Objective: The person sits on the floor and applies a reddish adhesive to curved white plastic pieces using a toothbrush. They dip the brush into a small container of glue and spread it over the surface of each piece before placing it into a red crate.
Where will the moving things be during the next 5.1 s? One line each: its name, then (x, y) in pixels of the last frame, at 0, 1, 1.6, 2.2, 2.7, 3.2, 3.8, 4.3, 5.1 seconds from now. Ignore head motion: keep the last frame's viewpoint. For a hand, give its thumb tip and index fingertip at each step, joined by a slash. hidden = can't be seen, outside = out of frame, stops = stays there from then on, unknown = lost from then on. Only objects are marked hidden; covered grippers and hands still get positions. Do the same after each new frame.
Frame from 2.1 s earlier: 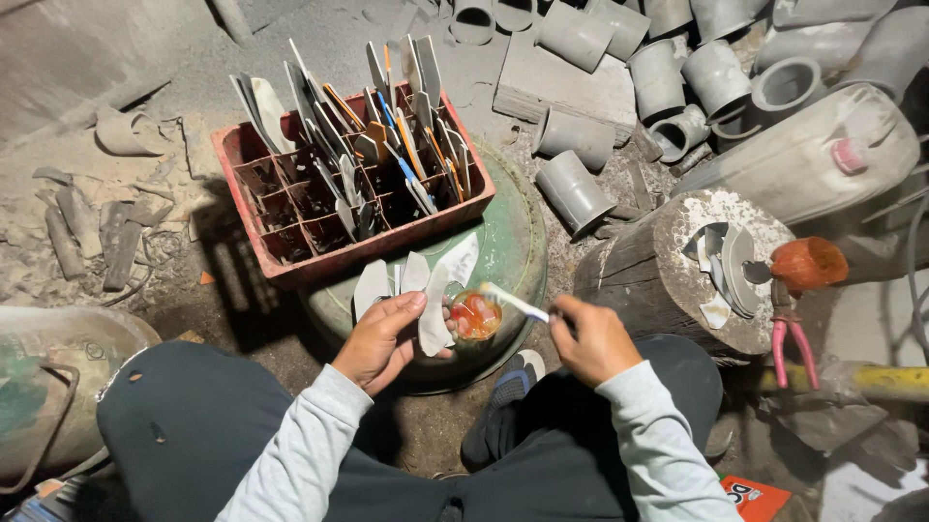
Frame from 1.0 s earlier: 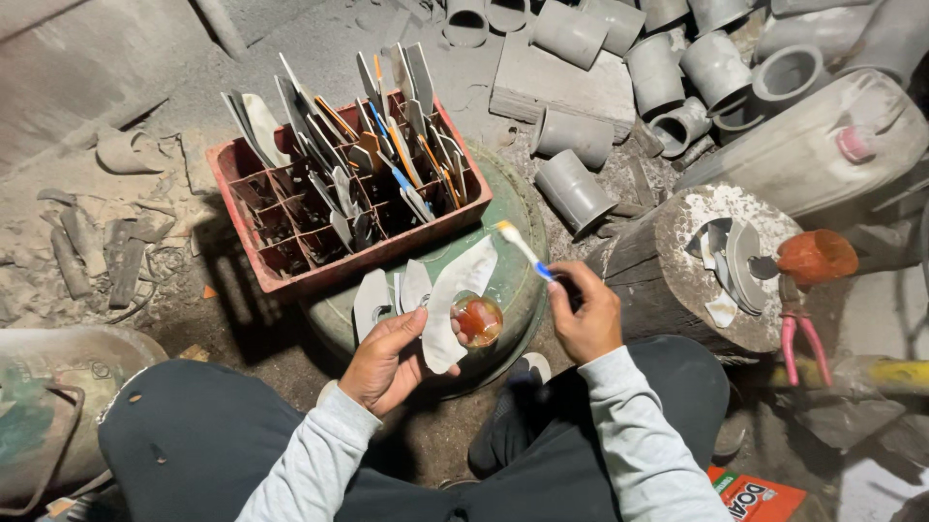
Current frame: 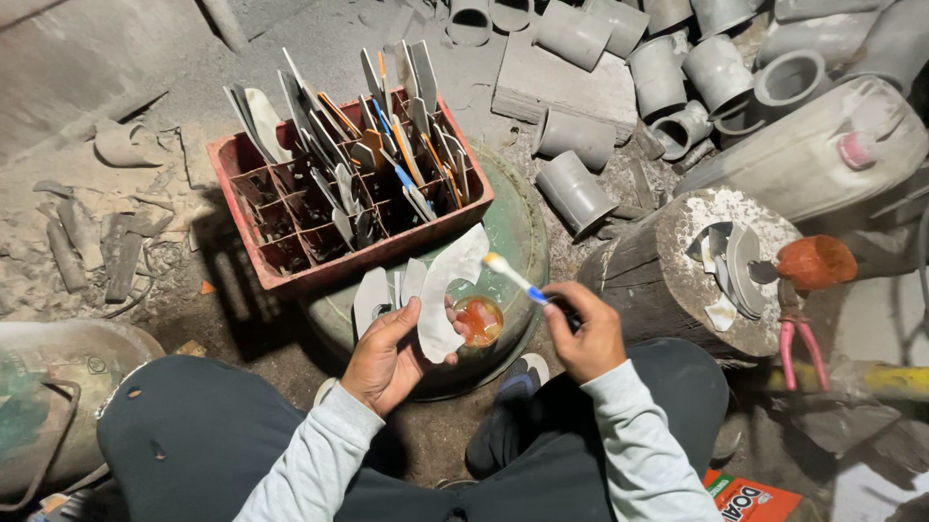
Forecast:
blue and white toothbrush: (525, 286) (542, 263) (552, 245) (474, 187) (401, 127) (376, 178) (517, 216) (505, 310) (504, 317)
curved off-white plastic piece: (437, 289) (444, 301) (453, 297) (444, 255) (387, 183) (390, 210) (389, 223) hidden hidden
curved white plastic piece: (412, 281) (412, 281) (412, 281) (412, 281) (412, 281) (412, 281) (412, 281) (422, 285) (425, 313)
left hand: (410, 300)/(449, 302) (419, 313)/(452, 318) (429, 327)/(458, 316) (425, 318)/(420, 274) (328, 265)/(315, 235) (344, 263)/(329, 238) (393, 312)/(380, 307) (413, 306)/(399, 292) (407, 314)/(410, 308)
right hand: (547, 308)/(544, 293) (561, 290)/(558, 277) (564, 275)/(562, 267) (441, 245)/(441, 230) (379, 188)/(389, 169) (383, 228)/(387, 195) (502, 256)/(509, 230) (530, 330)/(532, 307) (516, 330)/(523, 320)

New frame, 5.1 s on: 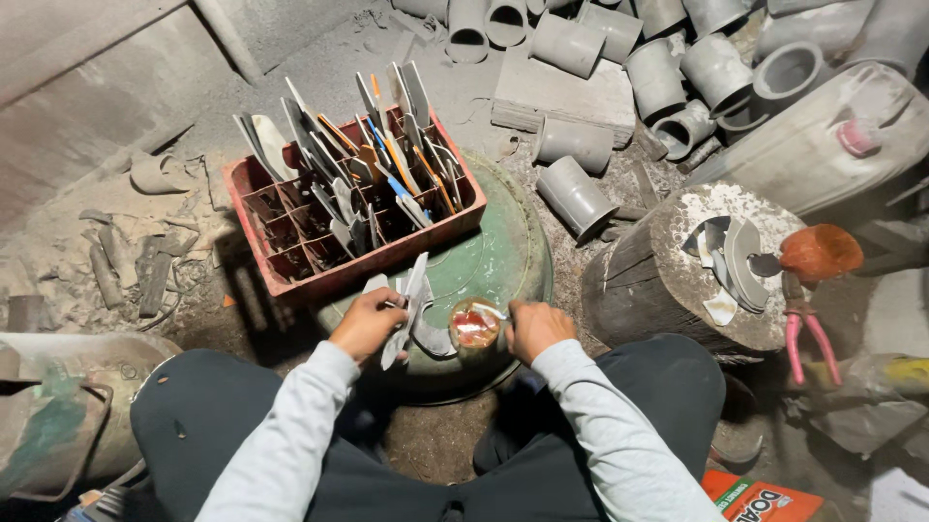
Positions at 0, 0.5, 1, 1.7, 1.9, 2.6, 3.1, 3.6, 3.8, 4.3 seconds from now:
blue and white toothbrush: (498, 315) (519, 338) (497, 378) (468, 328) (484, 296) (483, 299) (510, 273) (464, 309) (487, 291) (481, 308)
curved white plastic piece: (411, 306) (377, 316) (374, 315) (393, 318) (398, 320) (412, 328) (408, 326) (410, 329) (409, 328) (398, 316)
left hand: (404, 313)/(407, 307) (371, 307)/(392, 306) (373, 311)/(389, 304) (377, 314)/(402, 311) (383, 319)/(408, 313) (395, 325)/(419, 326) (396, 320)/(418, 327) (396, 317)/(418, 327) (394, 318)/(418, 327) (388, 317)/(409, 319)
right hand: (509, 327)/(517, 317) (540, 348)/(542, 343) (520, 378)/(517, 360) (501, 336)/(491, 321) (520, 313)/(508, 301) (515, 312)/(508, 298) (531, 293)/(528, 282) (501, 320)/(488, 306) (512, 306)/(503, 293) (505, 320)/(497, 309)

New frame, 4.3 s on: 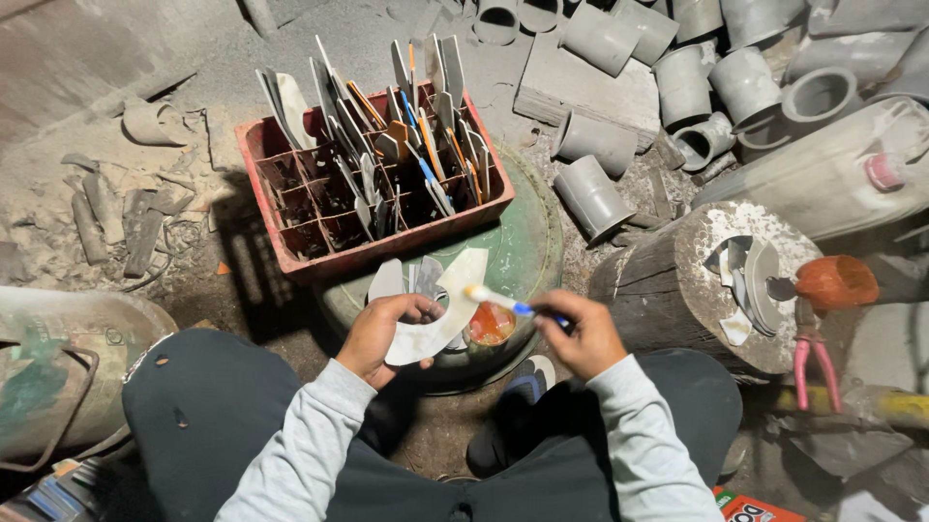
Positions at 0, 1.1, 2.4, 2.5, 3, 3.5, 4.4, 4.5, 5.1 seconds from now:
blue and white toothbrush: (512, 304) (556, 280) (525, 318) (528, 307) (507, 312) (528, 312) (541, 348) (544, 359) (518, 285)
curved white plastic piece: (453, 313) (449, 294) (481, 380) (481, 377) (436, 303) (444, 304) (444, 302) (445, 301) (452, 311)
left hand: (415, 308)/(437, 311) (433, 300)/(454, 289) (455, 350)/(497, 367) (458, 356)/(498, 363) (420, 301)/(439, 298) (433, 307)/(447, 298) (432, 303)/(449, 298) (432, 303)/(448, 298) (430, 302)/(457, 297)
right hand: (538, 319)/(529, 307) (525, 314)/(519, 308) (546, 364)/(516, 354) (541, 352)/(516, 342) (544, 330)/(532, 315) (547, 332)/(556, 320) (563, 371)/(569, 358) (563, 373)/(571, 365) (528, 309)/(529, 302)

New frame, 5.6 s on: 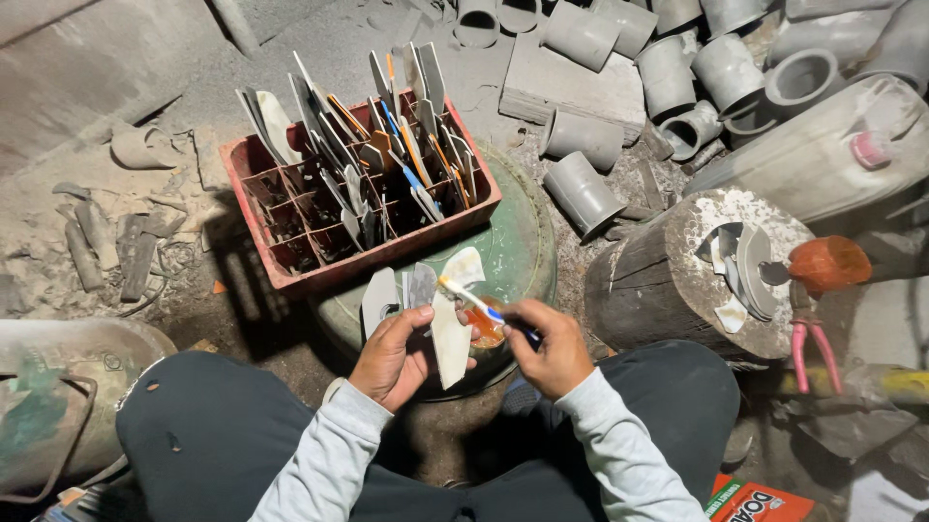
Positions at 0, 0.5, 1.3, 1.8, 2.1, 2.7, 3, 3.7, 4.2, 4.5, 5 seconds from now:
blue and white toothbrush: (483, 307) (507, 279) (513, 281) (521, 281) (531, 277) (538, 276) (527, 282) (512, 283) (502, 274) (504, 273) (512, 269)
curved white plastic piece: (447, 318) (452, 321) (436, 310) (441, 316) (438, 315) (401, 310) (216, 222) (297, 141) (311, 190) (308, 190) (294, 155)
left hand: (425, 311)/(457, 307) (432, 322)/(462, 320) (411, 307)/(447, 298) (417, 315)/(452, 303) (413, 313)/(448, 301) (381, 319)/(426, 302) (211, 267)/(251, 215) (281, 174)/(279, 179) (295, 178)/(294, 180) (297, 185)/(291, 189) (316, 202)/(303, 210)
right hand: (511, 325)/(507, 312) (526, 304)/(524, 290) (531, 306)/(530, 295) (540, 304)/(541, 291) (545, 300)/(544, 289) (557, 297)/(557, 289) (546, 301)/(547, 294) (537, 300)/(537, 293) (525, 288)/(522, 280) (529, 289)/(526, 280) (537, 289)/(533, 278)

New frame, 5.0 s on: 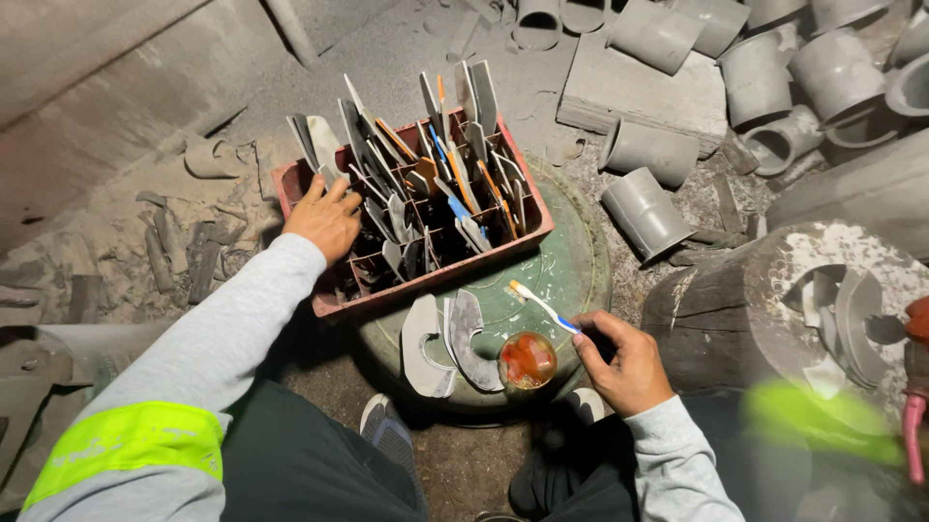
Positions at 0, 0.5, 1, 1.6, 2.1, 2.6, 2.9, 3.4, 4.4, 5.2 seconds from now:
blue and white toothbrush: (552, 312) (558, 311) (536, 356) (570, 336) (551, 332) (536, 340) (518, 354) (531, 347) (513, 382) (537, 358)
curved gray plastic piece: (460, 339) (460, 339) (460, 339) (470, 358) (471, 374) (476, 379) (470, 367) (474, 366) (468, 360) (477, 375)
left hand: (355, 225)/(343, 231) (445, 341)/(459, 334) (455, 338)/(464, 333) (437, 372)/(448, 343) (443, 366)/(481, 361) (448, 370)/(488, 364) (444, 360)/(485, 356) (448, 362)/(489, 358) (435, 350)/(472, 355) (448, 364)/(484, 372)
right hand: (578, 338)/(575, 324) (584, 337)/(584, 323) (566, 381)/(559, 357) (599, 359)/(598, 351) (567, 360)/(568, 346) (557, 374)/(557, 359) (546, 391)/(547, 375) (550, 382)/(549, 367) (543, 403)/(536, 386) (562, 385)/(560, 373)

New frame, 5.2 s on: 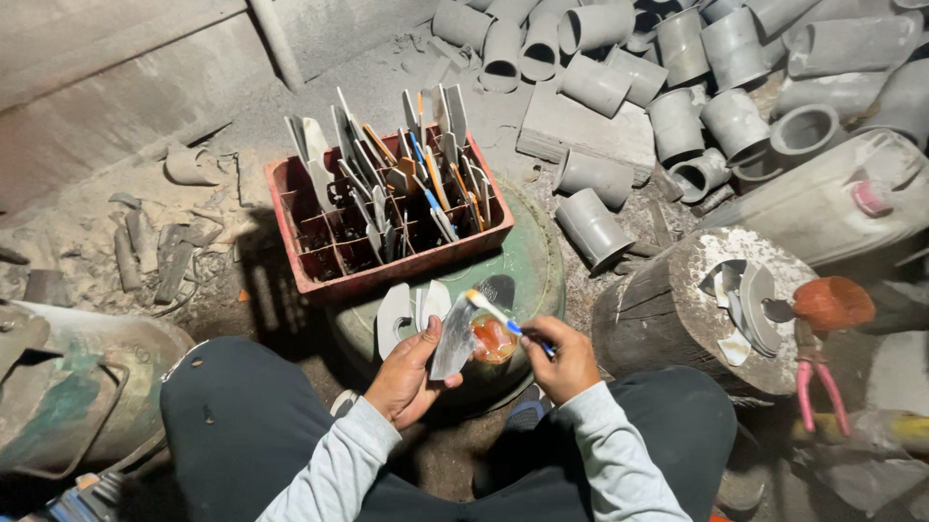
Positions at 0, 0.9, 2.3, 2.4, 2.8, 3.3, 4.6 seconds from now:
blue and white toothbrush: (505, 320) (551, 292) (535, 305) (530, 340) (505, 342) (535, 362) (509, 357)
curved gray plastic piece: (457, 322) (440, 298) (476, 329) (463, 317) (463, 318) (465, 317) (476, 323)
left hand: (431, 319)/(460, 330) (413, 310)/(445, 300) (437, 363)/(448, 333) (426, 355)/(432, 326) (430, 356)/(437, 326) (433, 354)/(438, 322) (439, 361)/(444, 335)
right hand: (526, 342)/(524, 333) (554, 323)/(548, 323) (546, 324)/(550, 320) (544, 353)/(548, 340) (525, 363)/(529, 346) (554, 386)/(558, 360) (537, 373)/(533, 356)

